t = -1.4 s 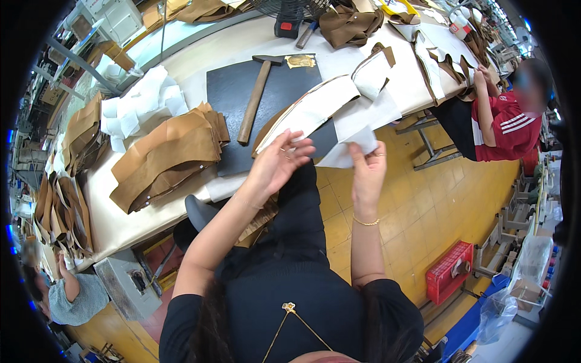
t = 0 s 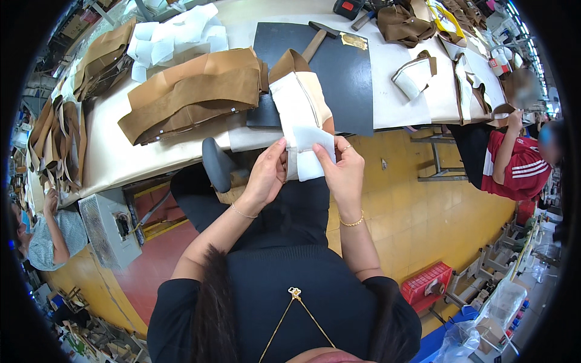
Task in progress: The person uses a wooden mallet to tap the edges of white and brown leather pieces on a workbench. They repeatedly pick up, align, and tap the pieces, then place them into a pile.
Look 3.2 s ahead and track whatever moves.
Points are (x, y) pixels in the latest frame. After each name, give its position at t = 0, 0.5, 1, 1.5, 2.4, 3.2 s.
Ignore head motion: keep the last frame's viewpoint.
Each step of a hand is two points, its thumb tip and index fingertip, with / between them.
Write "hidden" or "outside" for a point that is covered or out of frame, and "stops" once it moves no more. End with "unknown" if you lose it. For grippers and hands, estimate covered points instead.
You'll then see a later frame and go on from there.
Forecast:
small white reinforcement patch: (312, 151) (306, 157) (305, 156) (301, 153) (299, 161) (302, 164)
left hand: (280, 139)/(298, 138) (286, 146)/(300, 148) (300, 155)/(303, 149) (294, 154)/(297, 148) (295, 159)/(297, 151) (299, 158)/(298, 154)
right hand: (315, 144)/(320, 142) (312, 152)/(318, 150) (312, 152)/(319, 149) (310, 151)/(316, 146) (319, 151)/(314, 156) (305, 158)/(317, 158)

